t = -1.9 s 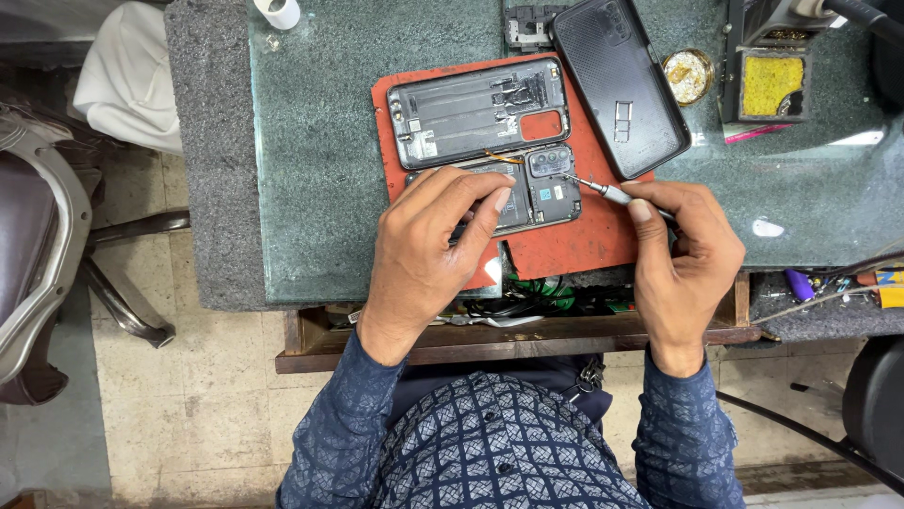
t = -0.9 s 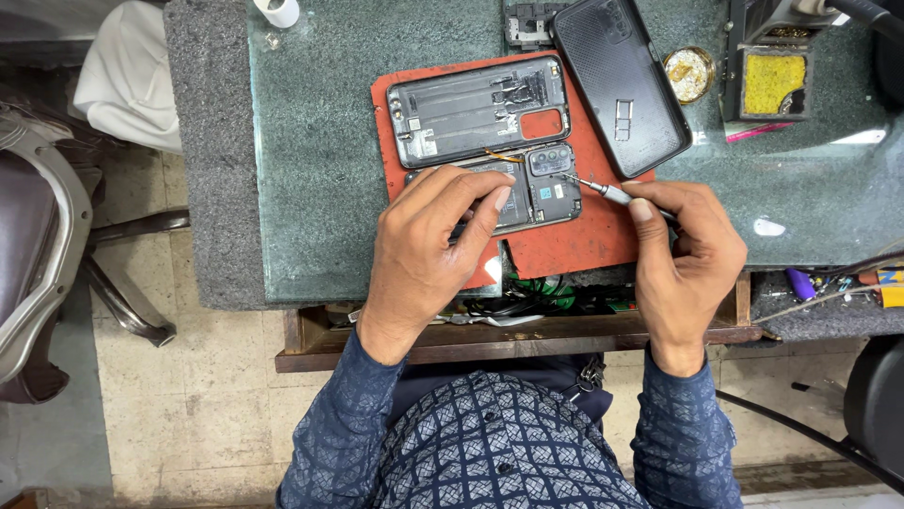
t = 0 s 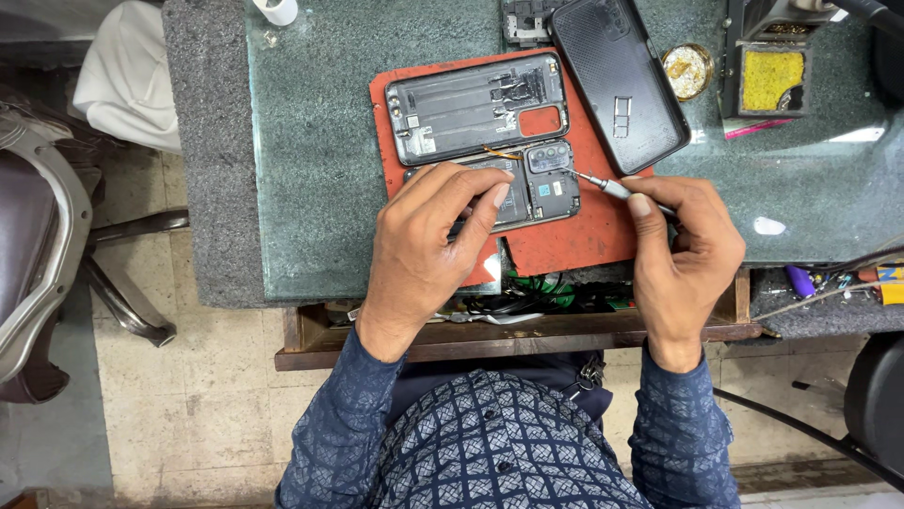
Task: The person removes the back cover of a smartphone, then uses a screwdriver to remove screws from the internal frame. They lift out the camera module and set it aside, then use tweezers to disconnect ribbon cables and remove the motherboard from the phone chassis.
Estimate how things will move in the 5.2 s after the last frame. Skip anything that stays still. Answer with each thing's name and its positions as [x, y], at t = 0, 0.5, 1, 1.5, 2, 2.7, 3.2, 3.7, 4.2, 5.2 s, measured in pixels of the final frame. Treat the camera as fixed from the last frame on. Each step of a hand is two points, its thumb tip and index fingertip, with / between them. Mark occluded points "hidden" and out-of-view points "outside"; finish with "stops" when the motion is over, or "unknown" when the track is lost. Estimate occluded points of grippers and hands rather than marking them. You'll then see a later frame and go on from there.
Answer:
precision screwdriver with red cap: [623, 192] [617, 197] [614, 194] [614, 188] [596, 182] [593, 190] [592, 196] [597, 190] [602, 225] [605, 225]
right hand: [636, 198]/[633, 191] [632, 202]/[631, 191] [630, 202]/[631, 194] [613, 198]/[637, 164] [605, 185]/[616, 155] [611, 186]/[620, 191] [603, 204]/[612, 190] [609, 200]/[618, 187] [618, 234]/[623, 219] [620, 237]/[629, 223]

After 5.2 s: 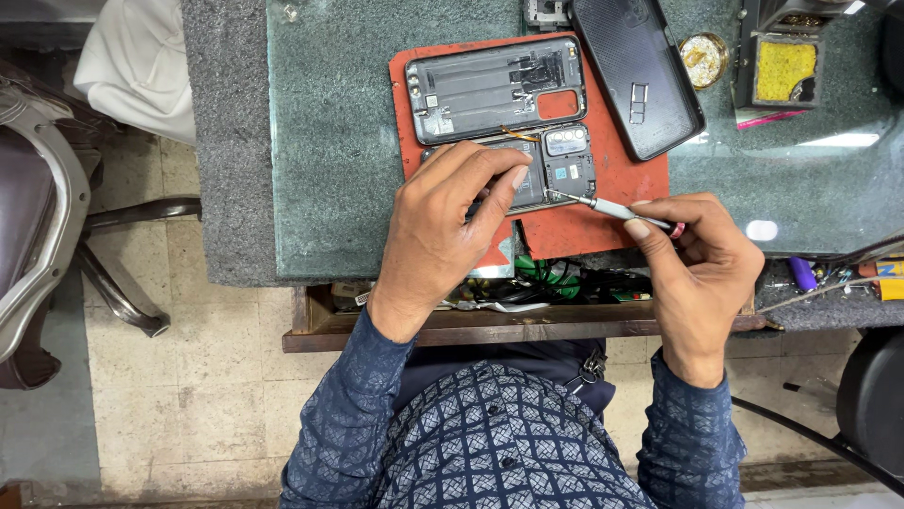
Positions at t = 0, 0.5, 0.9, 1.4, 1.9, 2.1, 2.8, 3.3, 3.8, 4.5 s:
precision screwdriver with red cap: [619, 211] [678, 203] [702, 194] [656, 189] [650, 189] [643, 196] [639, 182] [634, 190] stops
right hand: [633, 223]/[643, 208] [691, 214]/[703, 209] [694, 191]/[721, 193] [664, 186]/[693, 143] [660, 184]/[690, 145] [647, 186]/[677, 156] [640, 199]/[658, 139] [642, 192]/[659, 138] [623, 194]/[653, 140] [632, 197]/[643, 146]

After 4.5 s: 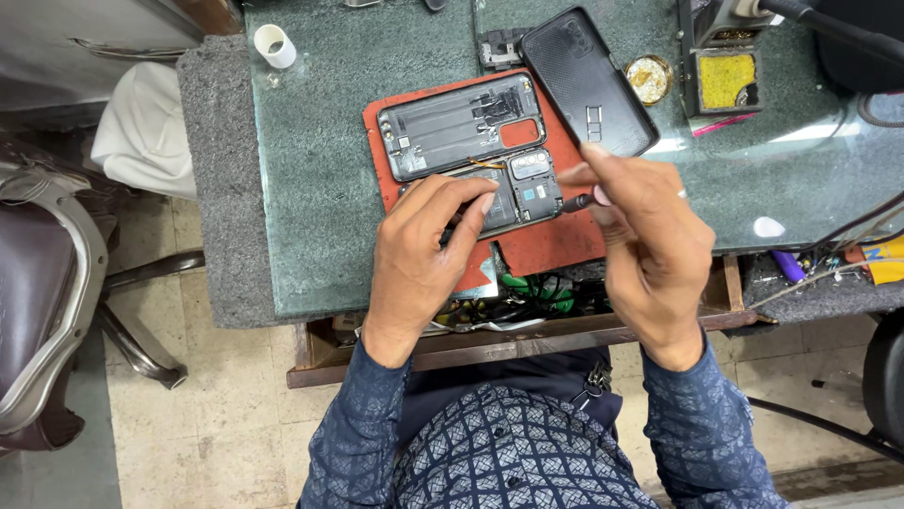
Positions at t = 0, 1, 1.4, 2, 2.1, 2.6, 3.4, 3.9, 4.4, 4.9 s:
precision screwdriver with red cap: [583, 201] [609, 200] [628, 207] [632, 204] [627, 209] [619, 212] [618, 215] [617, 215] [618, 215] [644, 105]
left hand: [490, 204]/[488, 185] [499, 212]/[496, 191] [507, 215]/[501, 191] [499, 210]/[497, 191] stops
right hand: [590, 210]/[586, 165] [607, 202]/[637, 152] [622, 211]/[665, 193] [635, 209]/[662, 206] [631, 211]/[655, 200] [626, 219]/[642, 196] [625, 224]/[635, 207] [627, 224]/[635, 207] [627, 225]/[637, 209] [647, 109]/[663, 111]

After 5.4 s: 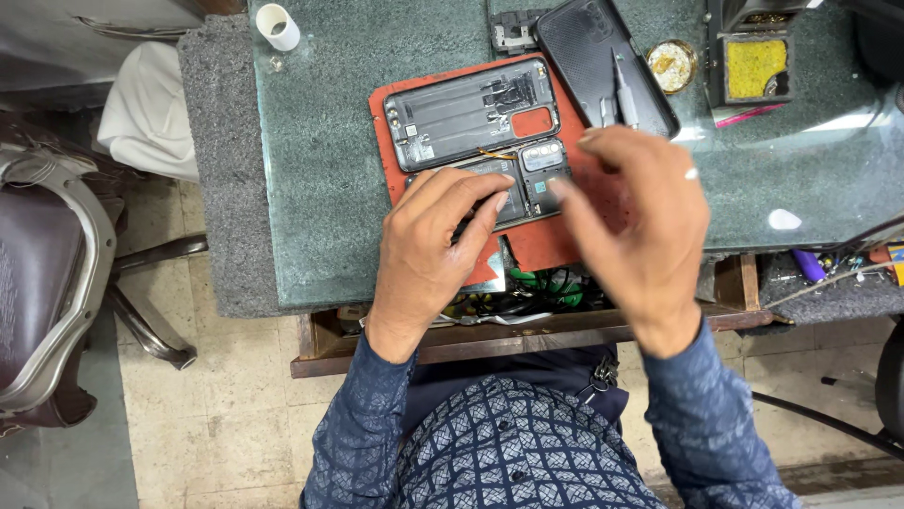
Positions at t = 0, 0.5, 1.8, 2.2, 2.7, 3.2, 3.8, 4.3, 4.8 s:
black camera module cover: [545, 177] [545, 178] [614, 95] stops
left hand: [501, 200]/[502, 182] [500, 201]/[500, 181] [501, 200]/[495, 183] [527, 197]/[516, 145] [530, 195]/[523, 141] [534, 194]/[520, 144] [531, 195]/[522, 143] [533, 199]/[526, 141] [532, 197]/[522, 160]
right hand: [571, 171]/[598, 142] [528, 197]/[565, 146] [676, 101]/[705, 74] [656, 152]/[668, 145] [661, 155]/[666, 150] [661, 157]/[664, 148] [658, 155]/[659, 147] stops

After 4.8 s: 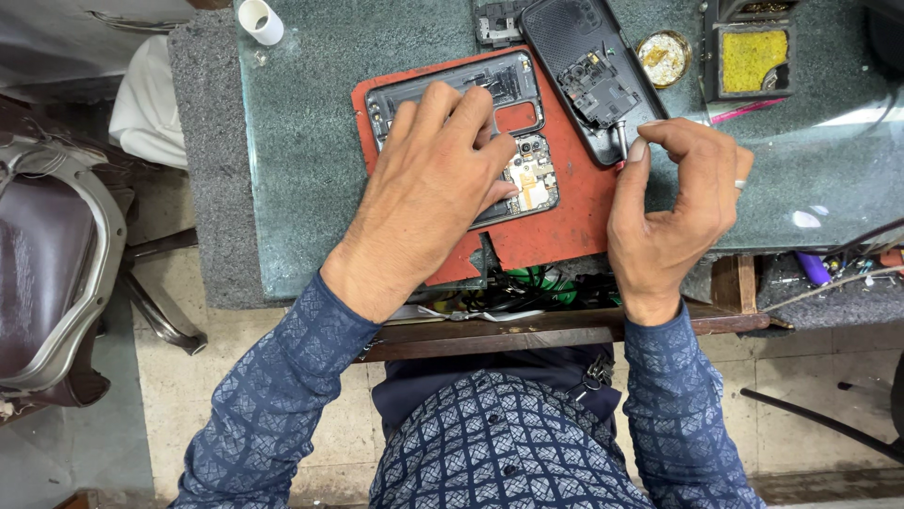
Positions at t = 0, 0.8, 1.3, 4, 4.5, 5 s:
opened smartphone chassis: [476, 188] [475, 188] [472, 188] [466, 203] [467, 197] [451, 188]
left hand: [513, 194]/[501, 156] [507, 188]/[495, 99] [474, 243]/[432, 154] [464, 202]/[444, 177] [462, 201]/[442, 187] [442, 189]/[423, 177]

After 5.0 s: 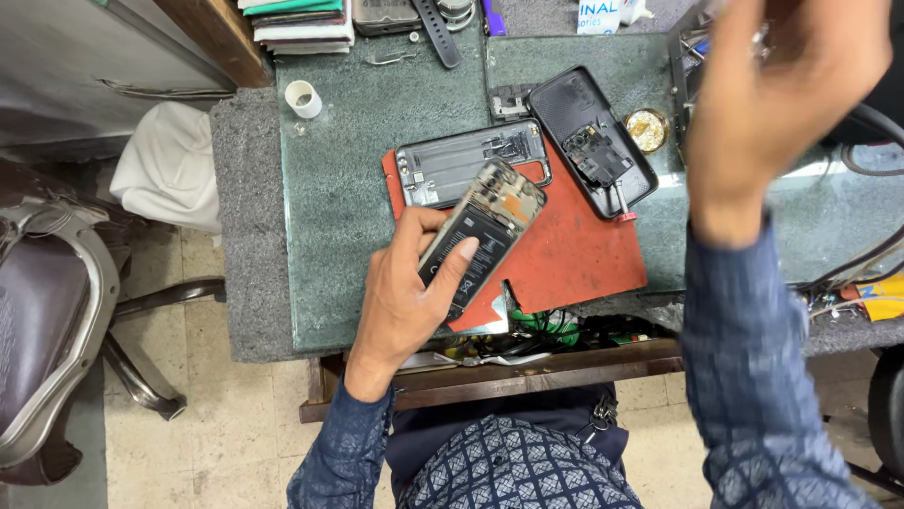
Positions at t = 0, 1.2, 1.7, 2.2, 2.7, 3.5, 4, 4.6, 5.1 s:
opened smartphone chassis: [477, 240] [499, 230] [504, 232] [507, 232] [507, 235] [516, 243] [509, 240] stops
metal tweezers: hidden [677, 205] [649, 213] [641, 222] [645, 218] [684, 212] [668, 252] [634, 260] [621, 265]
left hand: [471, 242]/[450, 231] [501, 248]/[477, 202] [504, 250]/[478, 205] [505, 252]/[481, 202] [506, 253]/[482, 200] [510, 261]/[490, 209] [507, 256]/[486, 206] [507, 256]/[484, 211] [510, 258]/[484, 212]
right hand: [692, 46]/[696, 37] [611, 194]/[638, 193] [590, 194]/[615, 197] [586, 199]/[607, 197] [591, 200]/[608, 194] [617, 199]/[635, 198] [629, 230]/[631, 221] [602, 227]/[605, 211] [591, 233]/[595, 218]

